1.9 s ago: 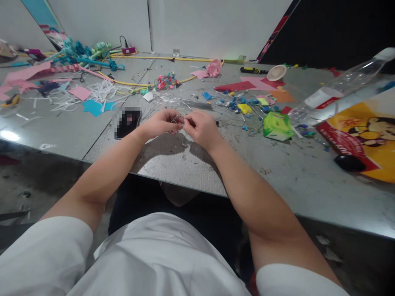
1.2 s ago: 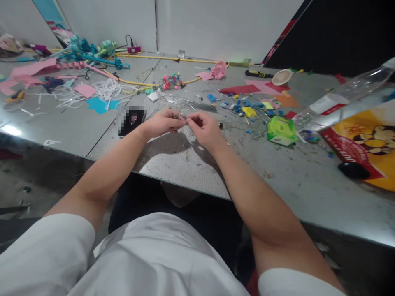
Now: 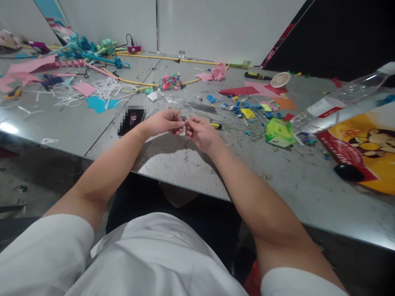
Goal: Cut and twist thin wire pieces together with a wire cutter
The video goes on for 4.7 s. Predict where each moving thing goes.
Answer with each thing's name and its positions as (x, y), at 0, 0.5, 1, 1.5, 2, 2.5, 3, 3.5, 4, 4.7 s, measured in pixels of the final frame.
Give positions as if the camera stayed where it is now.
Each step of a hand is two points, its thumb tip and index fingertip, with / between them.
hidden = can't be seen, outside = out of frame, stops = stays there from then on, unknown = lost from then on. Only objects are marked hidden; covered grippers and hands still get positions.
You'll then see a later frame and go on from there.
left hand: (193, 124)/(178, 125) (190, 124)/(180, 118) (189, 129)/(181, 117) (187, 121)/(185, 116) (190, 114)/(187, 113) (190, 113)/(187, 114) (190, 117)/(182, 115) (188, 123)/(179, 118) (188, 125)/(178, 120) (195, 127)/(179, 129)
right hand: (178, 111)/(187, 125) (179, 113)/(186, 124) (179, 121)/(189, 128) (179, 117)/(186, 121) (181, 115)/(185, 120) (178, 116)/(186, 121) (181, 113)/(189, 122) (179, 117)/(185, 122) (181, 125)/(186, 129) (180, 124)/(186, 129)

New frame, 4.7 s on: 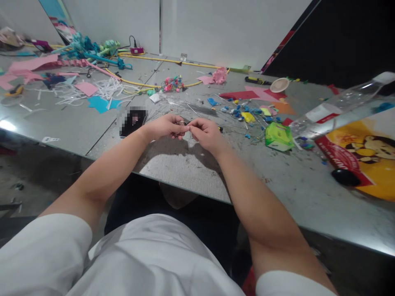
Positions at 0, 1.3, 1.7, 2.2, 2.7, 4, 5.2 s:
thin twisted silver wire: (187, 125) (186, 115) (184, 110) (184, 109) (183, 109) (183, 115) (167, 131)
black and yellow wire cutter pliers: (221, 129) (208, 115) (199, 120) (198, 121) (198, 122) (200, 121) (194, 130)
left hand: (196, 129)/(181, 131) (187, 118)/(185, 118) (184, 111)/(183, 112) (183, 110)/(180, 113) (187, 109)/(180, 113) (186, 120)/(181, 120) (180, 131)/(176, 132)
right hand: (181, 126)/(188, 131) (200, 121)/(202, 117) (192, 126)/(194, 121) (194, 128)/(192, 122) (194, 128)/(193, 125) (193, 128)/(197, 122) (199, 129)/(193, 124)

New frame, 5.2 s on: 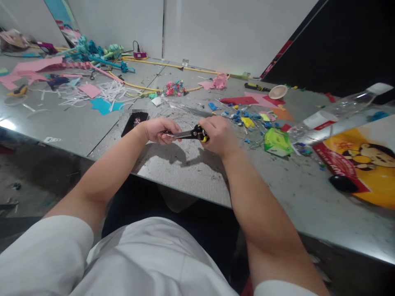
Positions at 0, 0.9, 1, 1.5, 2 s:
black and yellow wire cutter pliers: (195, 133) (195, 133) (195, 132) (195, 132) (198, 124)

